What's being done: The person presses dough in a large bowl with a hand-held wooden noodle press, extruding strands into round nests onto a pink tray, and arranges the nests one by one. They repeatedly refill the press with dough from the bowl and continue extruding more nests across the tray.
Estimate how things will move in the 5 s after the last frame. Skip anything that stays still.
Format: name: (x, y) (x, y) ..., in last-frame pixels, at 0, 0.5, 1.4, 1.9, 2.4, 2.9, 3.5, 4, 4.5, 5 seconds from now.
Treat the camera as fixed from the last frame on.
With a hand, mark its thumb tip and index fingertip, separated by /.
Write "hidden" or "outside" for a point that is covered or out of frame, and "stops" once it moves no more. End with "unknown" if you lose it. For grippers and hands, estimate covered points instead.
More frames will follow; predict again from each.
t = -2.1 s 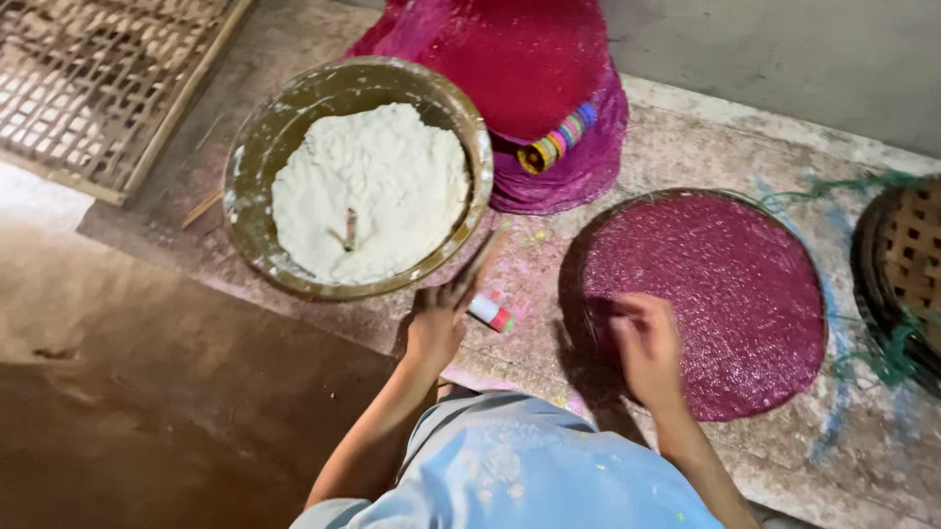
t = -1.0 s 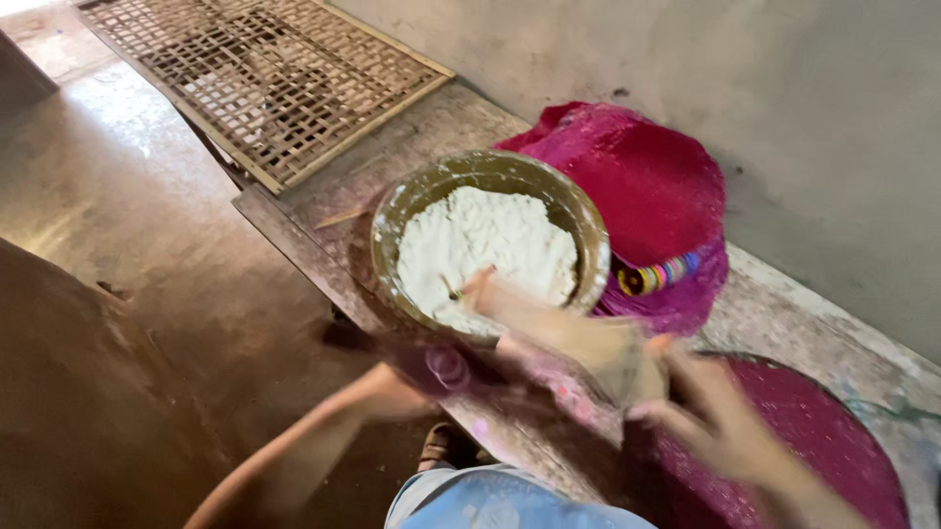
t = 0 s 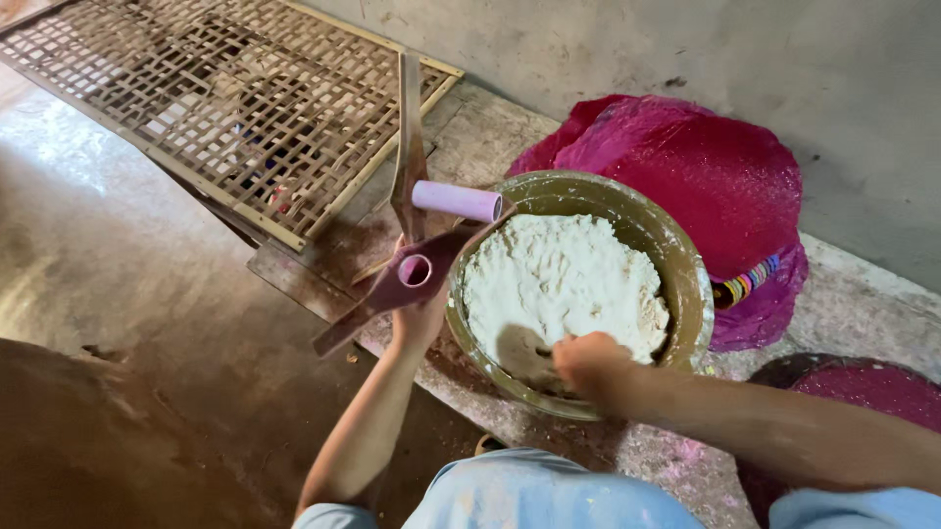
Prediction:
dark wooden noodle press half with dough cylinder: (415, 273) (442, 281) (503, 299) (487, 283) (497, 291) (503, 290) (509, 301) (489, 286) (482, 262) (518, 302)
light wooden noodle press half with plunger: (409, 191) (440, 209) (551, 239) (521, 233) (540, 242) (545, 239) (558, 255) (532, 228) (499, 183) (570, 236)
thin dough spatula: (544, 353) (537, 254) (606, 303) (592, 270) (558, 298) (543, 295) (559, 309) (585, 306) (577, 308) (566, 309)
left hand: (445, 266)/(432, 249) (475, 267)/(452, 242) (530, 313)/(521, 265) (515, 288)/(508, 244) (511, 294)/(511, 262) (518, 304)/(520, 265) (524, 304)/(528, 268) (508, 285)/(499, 262) (499, 274)/(494, 237) (523, 294)/(517, 243)
right hand: (568, 361)/(573, 358) (565, 277)/(550, 253) (627, 308)/(613, 303) (657, 296)/(638, 275) (599, 317)/(579, 297) (566, 305)/(556, 294) (600, 323)/(578, 308) (639, 336)/(614, 299) (585, 340)/(577, 307) (595, 322)/(588, 313)

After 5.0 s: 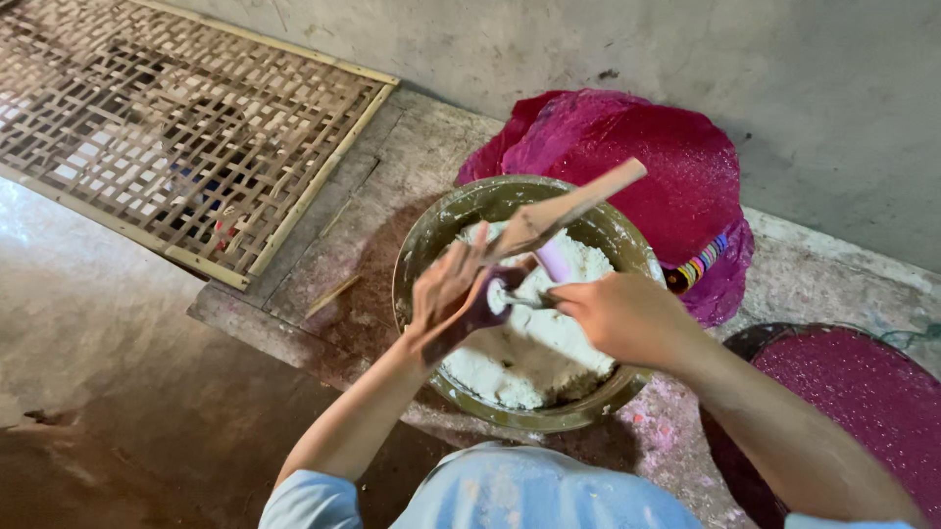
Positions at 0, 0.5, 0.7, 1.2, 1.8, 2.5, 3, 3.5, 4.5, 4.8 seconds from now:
dark wooden noodle press half with dough cylinder: (488, 301) (463, 304) (487, 304) (434, 265) (600, 378) (800, 446) (853, 510) (802, 476) (799, 438) (786, 424)
light wooden noodle press half with plunger: (532, 228) (511, 243) (534, 253) (446, 178) (759, 334) outside outside (862, 465) (856, 430) (844, 419)
thin dough spatula: (537, 303) (533, 312) (606, 321) (503, 308) (474, 296) stops
left hand: (492, 292)/(480, 241) (486, 317)/(488, 278) (509, 309)/(521, 293) (430, 247)/(428, 216) (628, 421)/(633, 365) (851, 509)/(876, 459) (801, 378)/(848, 363) (734, 338)/(748, 342) (740, 352)/(744, 363) (716, 401)/(726, 387)
right hand: (567, 313)/(559, 304) (604, 342)/(589, 324) (541, 333)/(534, 319) (526, 338)/(516, 307) (808, 337)/(734, 277) outside outside (915, 507)/outside (925, 477)/(892, 525) (904, 468)/(867, 503)

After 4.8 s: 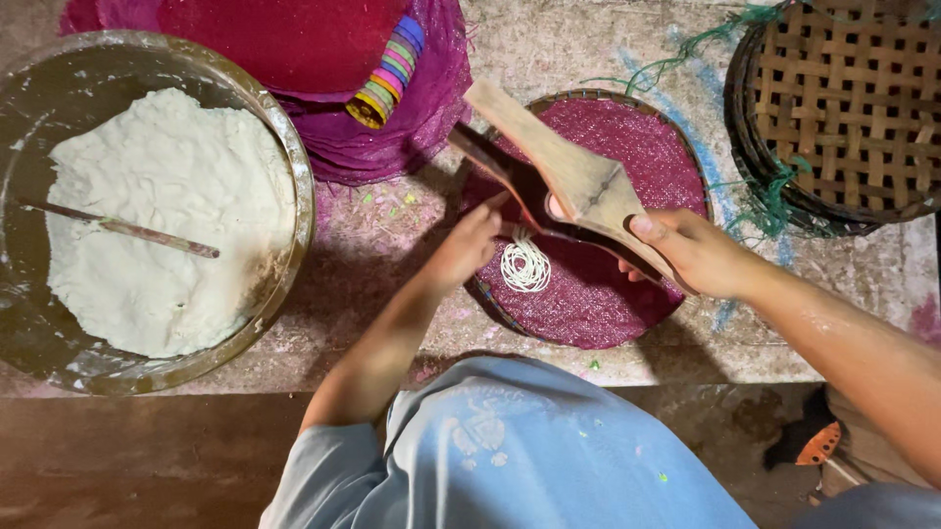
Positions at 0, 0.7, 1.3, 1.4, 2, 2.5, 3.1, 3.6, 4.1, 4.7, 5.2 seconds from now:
dark wooden noodle press half with dough cylinder: (544, 217) (550, 220) (509, 190) (512, 206) (535, 173) (564, 165) (555, 158) (568, 149) (569, 122) (604, 158) (614, 146)
light wooden noodle press half with plunger: (593, 191) (592, 177) (539, 159) (541, 172) (568, 142) (612, 125) (591, 125) (600, 116) (608, 95) (648, 128) (646, 119)
left hand: (494, 216)/(510, 193) (432, 109)/(465, 88) (393, 80)/(418, 84) (396, 95)/(419, 98) (475, 131)/(508, 150) (479, 127)/(478, 84) (456, 29)/(482, 53) (467, 27)/(487, 46) (524, 75)/(553, 109) (512, 45)/(558, 35) (539, 5)/(564, 40)
right hand: (638, 223)/(624, 264) (639, 199)/(623, 257) (579, 182)/(595, 235) (584, 190)/(598, 244) (607, 167)/(615, 206) (645, 168)/(629, 215) (626, 147)/(635, 196) (635, 134)/(643, 184) (642, 121)/(647, 162) (691, 151)/(668, 203) (687, 137)/(680, 187)

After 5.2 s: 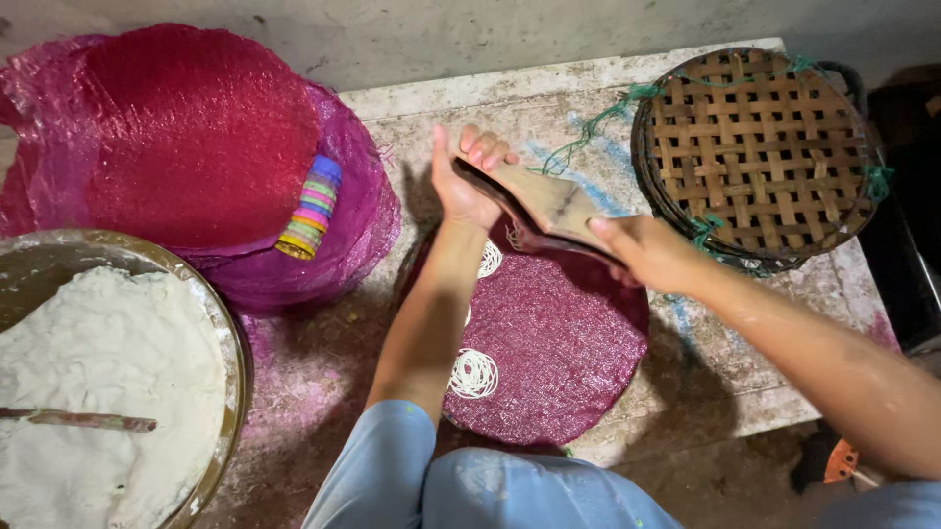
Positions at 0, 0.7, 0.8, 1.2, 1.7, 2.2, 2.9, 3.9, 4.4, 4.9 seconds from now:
dark wooden noodle press half with dough cylinder: (532, 235) (552, 202) (552, 202) (566, 190) (512, 287) (504, 283) (520, 267) (375, 384) outside (58, 488)
light wooden noodle press half with plunger: (556, 207) (579, 176) (579, 179) (597, 169) (530, 259) (522, 257) (547, 244) (443, 454) outside outside
left hand: (436, 126)/(465, 151) (454, 109)/(490, 122) (472, 119)/(515, 124) (521, 184)/(509, 169) (388, 196)/(433, 213) (391, 200)/(429, 222) (467, 220)/(511, 239) (458, 417)/(465, 395) outside (88, 503)/(127, 460)
right hand: (595, 218)/(605, 259) (617, 192)/(627, 226) (616, 193)/(628, 231) (627, 192)/(637, 226) (570, 268)/(588, 308) (561, 274)/(573, 287) (591, 259)/(597, 280) (521, 484)/(524, 400) outside outside

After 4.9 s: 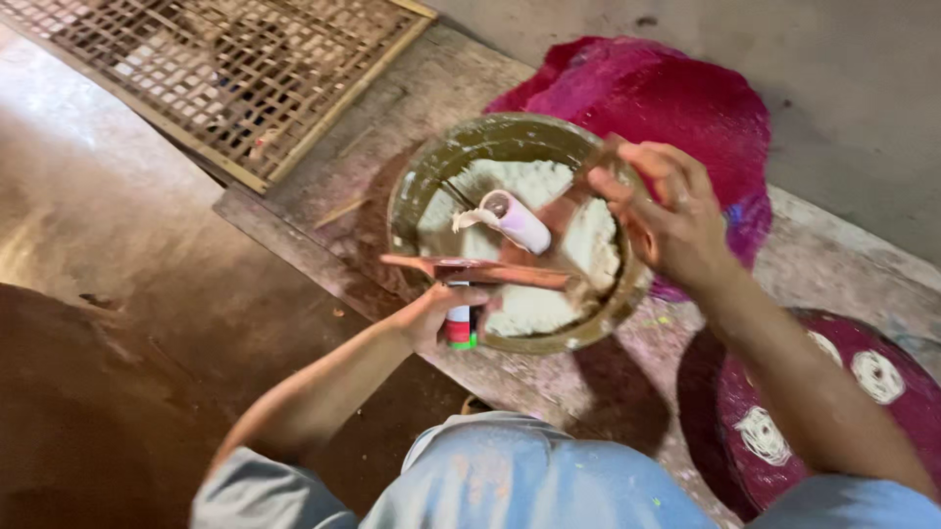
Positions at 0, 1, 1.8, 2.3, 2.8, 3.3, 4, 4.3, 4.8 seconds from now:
dark wooden noodle press half with dough cylinder: (463, 276) (403, 228) (410, 234) (453, 239) (442, 222) (466, 207) (483, 251) (455, 228) (444, 233)
light wooden noodle press half with plunger: (556, 238) (398, 160) (404, 165) (492, 174) (461, 166) (482, 123) (537, 212) (499, 173) (489, 178)
thin dough spatula: (462, 198) (496, 231) (478, 251) (550, 245) (551, 220) (561, 234) (589, 252) (522, 216) (521, 221)
left hand: (477, 298)/(495, 294) (429, 218)/(407, 193) (433, 219)/(414, 200) (467, 241)/(462, 197) (472, 240)/(457, 204) (480, 220)/(472, 178) (502, 255)/(507, 221) (471, 239)/(470, 187) (454, 245)/(461, 193)
right hand: (618, 204)/(607, 177) (517, 266)/(521, 246) (505, 270)/(499, 265) (587, 251)/(571, 246) (592, 249)/(578, 224) (568, 265)/(562, 235) (535, 259)/(532, 245) (604, 235)/(572, 217) (579, 248)/(564, 233)

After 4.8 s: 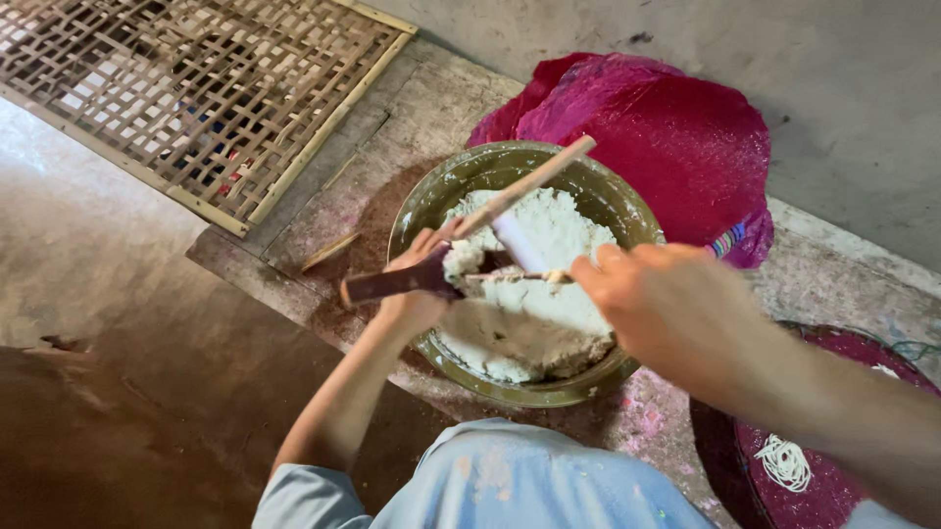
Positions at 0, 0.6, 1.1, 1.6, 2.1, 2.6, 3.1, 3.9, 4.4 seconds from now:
dark wooden noodle press half with dough cylinder: (447, 272) (450, 253) (474, 230) (528, 293) (804, 500) outside outside outside (859, 524)
light wooden noodle press half with plunger: (491, 212) (478, 164) (484, 142) (652, 207) outside outside outside outside outside
thin dough spatula: (541, 276) (521, 239) (526, 263) (526, 286) (527, 308) stops
left hand: (458, 283)/(463, 229) (469, 247)/(458, 200) (475, 224)/(476, 193) (552, 336)/(568, 312) outside outside (861, 431)/(882, 421) (797, 368)/(814, 391) (808, 380)/(851, 409)
right hand: (604, 300)/(586, 284) (557, 283)/(547, 249) (533, 282)/(531, 255) (704, 283)/(702, 194) outside outside outside outside outside

